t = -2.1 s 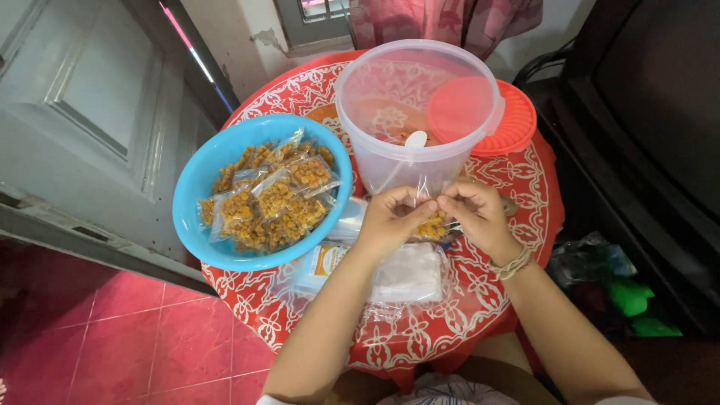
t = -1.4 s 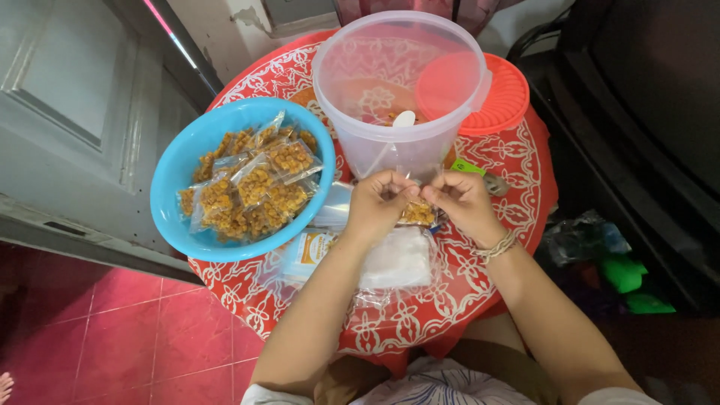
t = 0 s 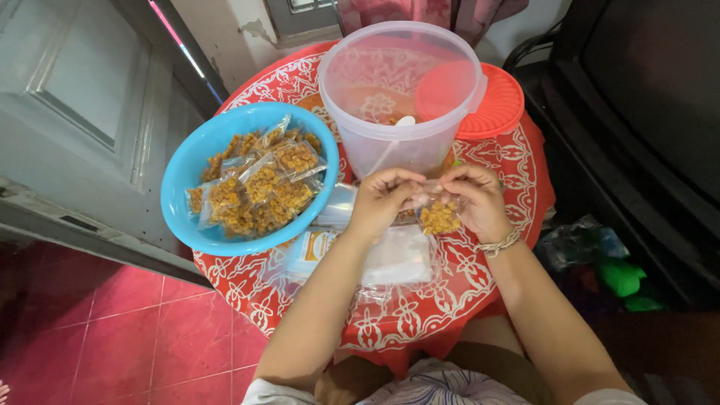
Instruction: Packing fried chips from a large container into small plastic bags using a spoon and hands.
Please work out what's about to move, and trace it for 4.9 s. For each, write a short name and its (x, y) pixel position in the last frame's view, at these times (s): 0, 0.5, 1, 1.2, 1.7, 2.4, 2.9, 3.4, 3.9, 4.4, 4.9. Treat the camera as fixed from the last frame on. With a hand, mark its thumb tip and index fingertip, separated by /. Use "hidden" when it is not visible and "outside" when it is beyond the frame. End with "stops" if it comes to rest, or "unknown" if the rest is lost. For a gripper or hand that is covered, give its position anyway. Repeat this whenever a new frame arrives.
small clear plastic bag of chips: (436, 210) (428, 209) (428, 209) (427, 207) (426, 208) (422, 200) (422, 204) (424, 213) (422, 193) (415, 195) (416, 194)
blue and metal stapler: (446, 210) (446, 210) (446, 210) (446, 210) (446, 210) (446, 210) (444, 216) (477, 206) (479, 198) (486, 191) (453, 193)
left hand: (421, 184)/(427, 175) (411, 191)/(412, 174) (412, 190)/(416, 179) (411, 189)/(418, 180) (417, 193)/(417, 181) (422, 177)/(419, 172) (421, 184)/(417, 172) (434, 200)/(420, 172) (433, 195)/(425, 168) (440, 204)/(435, 197) (440, 206)/(428, 183)
right hand: (445, 183)/(444, 180) (435, 188)/(434, 174) (435, 187)/(436, 178) (436, 186)/(437, 180) (437, 188)/(439, 185) (433, 179)/(430, 177) (440, 228)/(438, 208) (482, 185)/(465, 180) (441, 199)/(446, 196) (455, 187)/(455, 179) (472, 163)/(454, 201)

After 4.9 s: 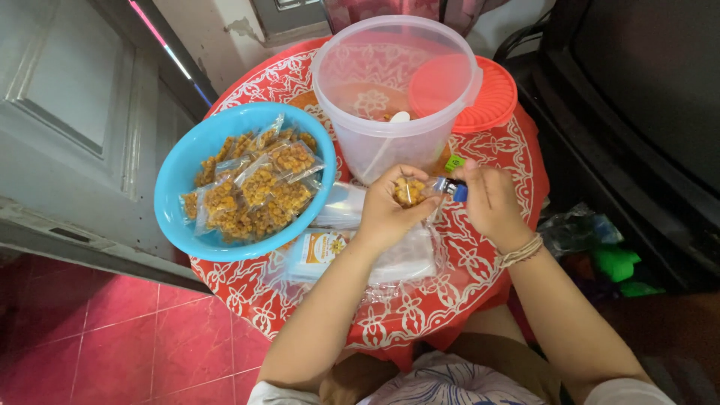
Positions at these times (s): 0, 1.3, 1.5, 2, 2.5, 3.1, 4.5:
small clear plastic bag of chips: (415, 191) (409, 186) (409, 183) (422, 187) (426, 182) (433, 180) hidden
blue and metal stapler: (453, 189) (433, 200) (442, 192) (440, 214) stops
left hand: (440, 202)/(427, 180) (422, 174)/(424, 177) (420, 176)/(422, 171) (420, 178)/(419, 169) (436, 191)/(426, 173) (433, 185)/(423, 174) (358, 211)/(373, 211)
right hand: (471, 157)/(454, 197) (441, 167)/(449, 197) (453, 162)/(445, 187) (440, 184)/(443, 192) (446, 180)/(446, 198) (456, 177)/(454, 197) (442, 183)/(448, 194)

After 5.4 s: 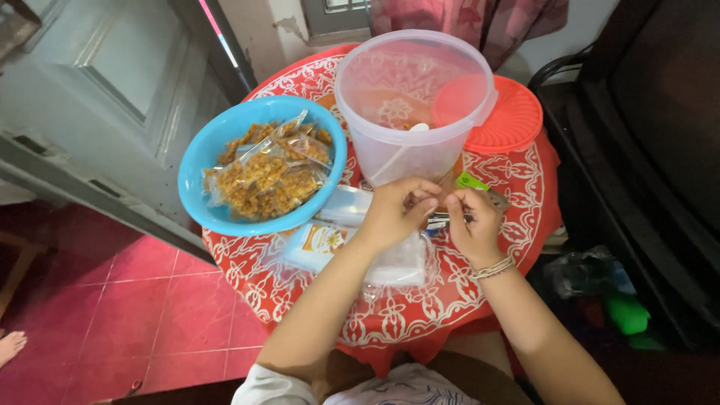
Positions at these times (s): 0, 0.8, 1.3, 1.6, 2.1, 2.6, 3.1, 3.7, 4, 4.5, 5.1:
small clear plastic bag for chips: (439, 205) (434, 198) (438, 202) (435, 204) (429, 209) (433, 217) (439, 211) (439, 221) (440, 231) (439, 234) (412, 194)
white plastic spoon: (404, 147) (404, 147) (404, 147) (404, 147) (404, 147) (404, 147) (395, 141) (384, 134) (413, 127) (421, 138) (422, 116)
left hand: (434, 200)/(439, 189) (427, 197)/(418, 188) (428, 194)/(425, 193) (434, 197)/(434, 194) (429, 201)/(427, 198) (441, 216)/(443, 216) (441, 212)/(447, 215) (442, 216)/(440, 220) (448, 229)/(442, 226) (434, 228)/(440, 229) (418, 197)/(422, 185)
right hand: (451, 194)/(447, 204) (448, 199)/(449, 211) (451, 204)/(454, 192) (431, 207)/(430, 204) (432, 214)/(431, 214) (409, 79)/(403, 79) (393, 125)/(391, 121) (413, 146)/(410, 129) (442, 91)/(435, 100) (437, 116)/(442, 115) (441, 91)/(444, 96)

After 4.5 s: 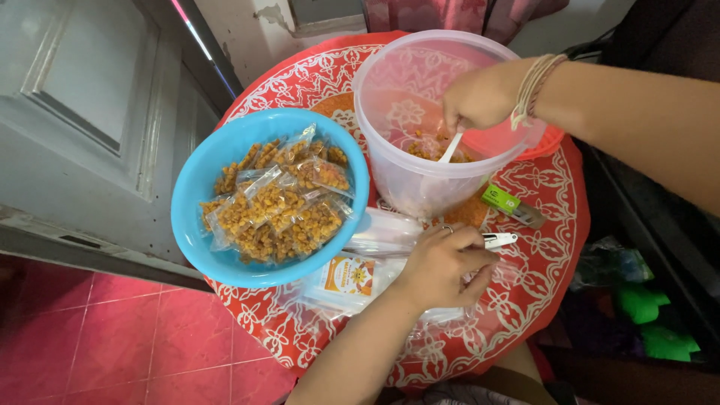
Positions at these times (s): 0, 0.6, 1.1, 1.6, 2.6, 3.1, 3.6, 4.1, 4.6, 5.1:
small clear plastic bag for chips: (495, 270) (466, 229) (470, 227) (484, 235) (453, 223) (448, 221) (449, 222) (457, 227) (473, 243) (466, 251)
white plastic spoon: (451, 149) (459, 129) (551, 108) (566, 191) (496, 90) (453, 153) (455, 155) (465, 131) (554, 155) (524, 197)
left hand: (488, 264)/(495, 264) (474, 233)/(478, 220) (467, 226)/(463, 215) (479, 239)/(477, 228) (441, 216)/(440, 213) (435, 215)/(434, 212) (434, 215)/(433, 213) (447, 223)/(445, 217) (465, 237)/(463, 226) (458, 233)/(460, 226)
right hand: (468, 123)/(476, 122) (484, 101)/(486, 105) (613, 77)/(601, 80) (619, 173)/(604, 173) (530, 75)/(526, 86) (462, 136)/(453, 149) (460, 140)/(453, 155) (493, 110)/(485, 112) (610, 127)/(590, 124) (571, 170)/(557, 180)

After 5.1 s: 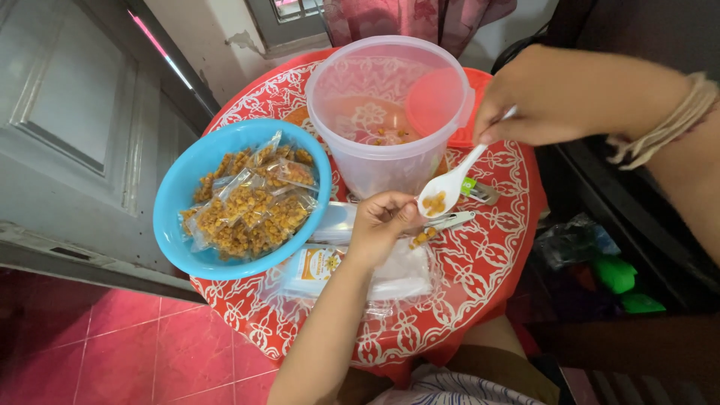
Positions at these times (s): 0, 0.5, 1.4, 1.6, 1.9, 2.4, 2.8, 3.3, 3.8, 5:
small clear plastic bag for chips: (424, 225) (421, 211) (420, 204) (402, 198) (387, 192) (383, 191) (390, 194) (405, 202) (420, 207) (418, 204)
white plastic spoon: (464, 168) (462, 167) (470, 122) (441, 73) (414, 129) (414, 134) (405, 97) (467, 94) (469, 151) (456, 86)
left hand: (414, 209)/(417, 203) (425, 217)/(424, 185) (422, 220)/(423, 191) (406, 218)/(401, 187) (391, 212)/(385, 180) (391, 211)/(385, 181) (398, 212)/(392, 181) (415, 222)/(414, 186) (424, 235)/(421, 192) (430, 230)/(428, 191)
right hand: (492, 136)/(485, 147) (497, 137)/(520, 144) (512, 90)/(507, 101) (480, 49)/(475, 60) (428, 107)/(424, 113) (422, 123)/(417, 126) (431, 74)/(427, 78) (507, 65)/(497, 67) (495, 125)/(494, 125) (497, 64)/(491, 71)

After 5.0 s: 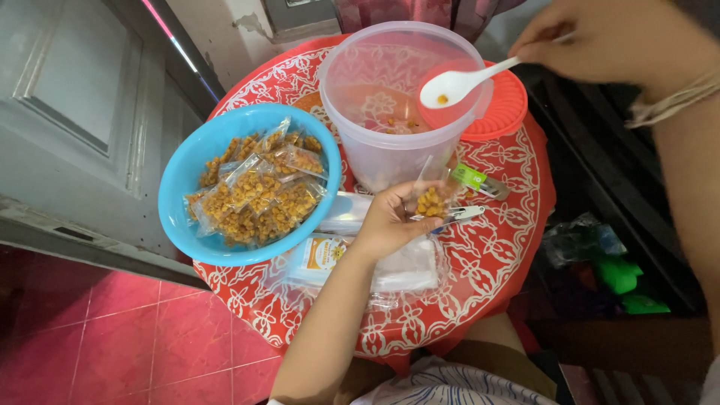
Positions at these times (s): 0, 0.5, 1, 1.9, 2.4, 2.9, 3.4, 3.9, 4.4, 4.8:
small clear plastic bag for chips: (431, 197) (422, 193) (437, 193) (425, 210) (433, 214) stops
white plastic spoon: (479, 75) (408, 127) stops
left hand: (442, 225)/(441, 184) (433, 207)/(435, 184) (445, 218)/(437, 188) (424, 193)/(420, 190) (433, 206)/(428, 195) (430, 221)/(426, 198) (430, 204)/(426, 196) (427, 197)/(424, 194) (430, 200)/(427, 194) (431, 209)/(427, 198)
right hand: (521, 55)/(514, 62) (466, 116)/(475, 110) (455, 187)/(446, 174) (425, 195)/(431, 193) (432, 195)/(436, 189) (432, 192)/(430, 197) (439, 188)/(438, 202) (438, 190)/(438, 204) (438, 192)/(448, 209) (444, 186)/(440, 204)

